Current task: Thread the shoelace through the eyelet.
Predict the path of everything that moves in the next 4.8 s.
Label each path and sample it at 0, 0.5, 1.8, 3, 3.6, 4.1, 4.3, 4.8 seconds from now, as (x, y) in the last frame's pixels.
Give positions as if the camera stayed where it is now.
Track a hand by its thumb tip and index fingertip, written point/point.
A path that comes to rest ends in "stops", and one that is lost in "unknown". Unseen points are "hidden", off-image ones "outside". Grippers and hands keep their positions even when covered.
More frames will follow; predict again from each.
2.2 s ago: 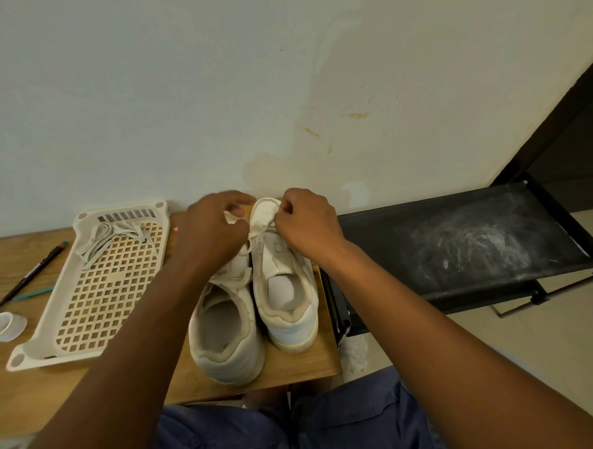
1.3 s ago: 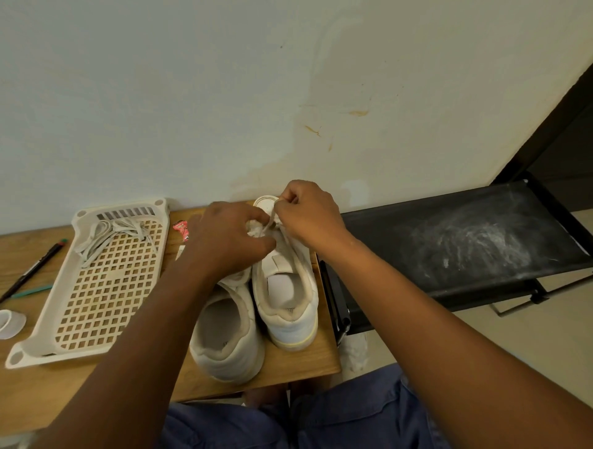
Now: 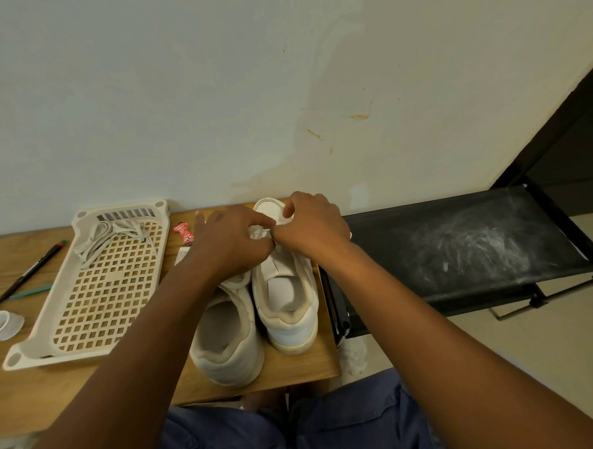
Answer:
white shoelace: (263, 232) (272, 238) (272, 217) (240, 201) (275, 229) (237, 188) (230, 205) (274, 229)
left hand: (274, 236)/(278, 222) (278, 240)/(274, 226) (255, 207)/(265, 205) (200, 180)/(206, 172) (268, 234)/(274, 225) (202, 185)/(205, 169) (190, 179)/(191, 169) (272, 227)/(267, 226)
right hand: (273, 229)/(285, 212) (270, 231)/(297, 225) (289, 227)/(300, 223) (290, 228)/(301, 223) (283, 228)/(294, 222) (293, 230)/(302, 225) (292, 230)/(301, 226) (284, 228)/(296, 221)

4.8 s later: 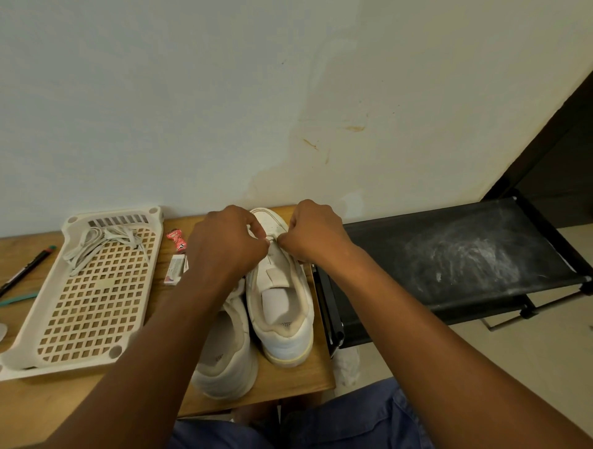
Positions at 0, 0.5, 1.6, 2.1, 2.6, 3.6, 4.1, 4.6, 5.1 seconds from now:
white shoelace: (270, 238) (269, 226) (251, 236) (273, 197) (264, 227) (272, 205) (270, 222) (267, 233) (267, 219)
left hand: (267, 236)/(262, 235) (248, 203)/(246, 220) (261, 249)/(272, 232) (264, 253)/(270, 230) (255, 235)/(255, 229) (267, 249)/(257, 226) (264, 249)/(265, 231) stops
right hand: (279, 237)/(291, 230) (285, 238)/(294, 235) (258, 237)/(255, 237) (296, 175)/(285, 174) (272, 223)/(265, 220) (289, 183)/(283, 179) (266, 217)/(273, 215) (270, 229)/(266, 229) (282, 205)/(271, 201)

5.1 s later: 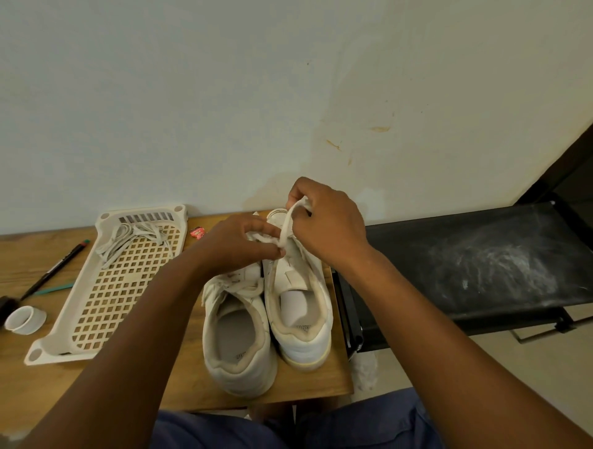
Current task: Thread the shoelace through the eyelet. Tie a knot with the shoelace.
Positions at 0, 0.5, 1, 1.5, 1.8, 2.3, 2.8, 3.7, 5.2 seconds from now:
white shoelace: (289, 220) (289, 196) (280, 231) (291, 203) (280, 223) (286, 219) (291, 210) (306, 209) (287, 198)
left hand: (285, 251)/(284, 234) (283, 250)/(285, 234) (290, 253)/(286, 235) (292, 251)/(284, 232) (290, 253)/(288, 238) (283, 230)/(280, 225) (284, 217)/(284, 226) (287, 198)/(297, 198) (267, 192)/(279, 186)
right hand: (304, 206)/(293, 202) (313, 164)/(308, 167) (283, 235)/(288, 228) (308, 197)/(296, 190) (292, 228)/(283, 219) (295, 223)/(288, 216) (287, 214)/(286, 203) (301, 155)/(288, 194) (294, 188)/(295, 216)

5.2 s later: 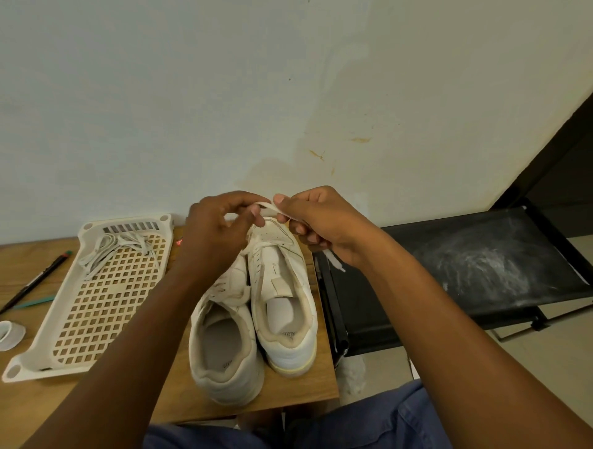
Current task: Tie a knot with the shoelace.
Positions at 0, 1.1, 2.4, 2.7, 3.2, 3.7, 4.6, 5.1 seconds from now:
white shoelace: (271, 207) (320, 195) (291, 208) (323, 182) (294, 208) (308, 185) (312, 179) (280, 201)
left hand: (252, 202)/(264, 196) (308, 232)/(307, 252) (271, 212)/(281, 212) (304, 227)/(314, 232) (285, 221)/(290, 213) (302, 220)/(309, 225) (286, 209)/(287, 237) (263, 190)/(270, 219)
right hand: (278, 198)/(280, 225) (320, 174)/(302, 163) (288, 179)/(265, 193) (333, 154)/(305, 151) (289, 176)/(267, 188) (313, 157)/(286, 155) (324, 149)/(294, 151) (284, 173)/(299, 211)

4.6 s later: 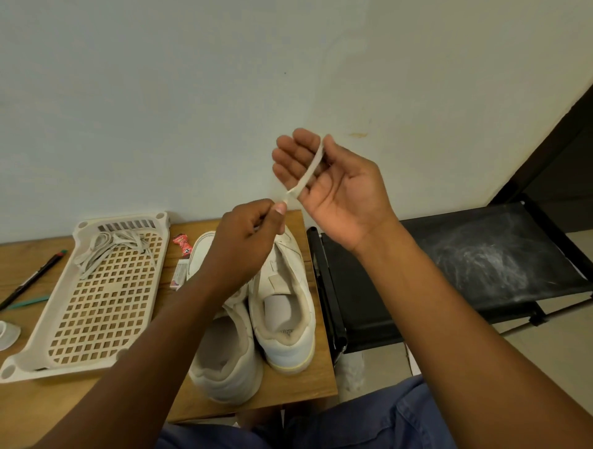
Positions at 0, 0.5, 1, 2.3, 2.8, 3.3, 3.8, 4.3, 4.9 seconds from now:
white shoelace: (308, 174) (275, 197) (278, 205) (295, 176) (275, 215) (285, 200) (285, 194) (272, 217) (287, 210)
left hand: (282, 205)/(283, 233) (258, 186)/(266, 216) (257, 185)/(263, 217) (272, 195)/(272, 224) (260, 187)/(258, 204) (267, 188)/(280, 211) (267, 186)/(272, 205) (250, 184)/(250, 208) (267, 218)/(283, 218)
right hand: (320, 144)/(289, 146) (279, 168)/(295, 206) (288, 167)/(274, 220) (314, 142)/(277, 157) (275, 161)/(259, 235) (286, 160)/(281, 217) (279, 155)/(280, 218) (266, 188)/(268, 170) (295, 201)/(295, 190)

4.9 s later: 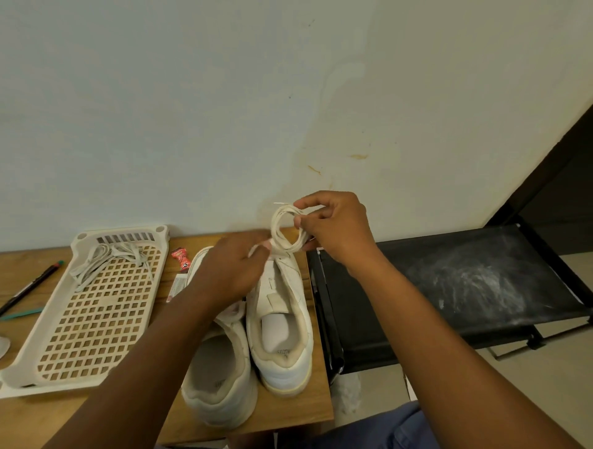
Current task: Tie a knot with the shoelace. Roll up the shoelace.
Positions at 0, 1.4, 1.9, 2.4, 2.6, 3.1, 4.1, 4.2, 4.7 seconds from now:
white shoelace: (288, 229) (280, 234) (268, 244) (268, 244) (268, 244) hidden hidden hidden hidden
white sneaker: (220, 341) (208, 342) (195, 368) (193, 372) (191, 369) (189, 367) (202, 358) stops
white shoelace: hidden hidden (203, 308) (203, 309) (201, 313) (207, 295) (221, 301) stops
left hand: (268, 236)/(283, 236) (244, 266)/(254, 259) (182, 313)/(199, 285) (191, 317)/(202, 301) (194, 306)/(201, 299) (210, 319)/(218, 305) (215, 310)/(216, 295) stops
right hand: (296, 219)/(296, 208) (293, 219)/(291, 211) (233, 289)/(215, 286) (224, 306)/(222, 308) (219, 296)/(219, 296) (198, 252)/(209, 274) (214, 285)/(221, 288) (203, 259)/(215, 271) (222, 286)/(227, 288)

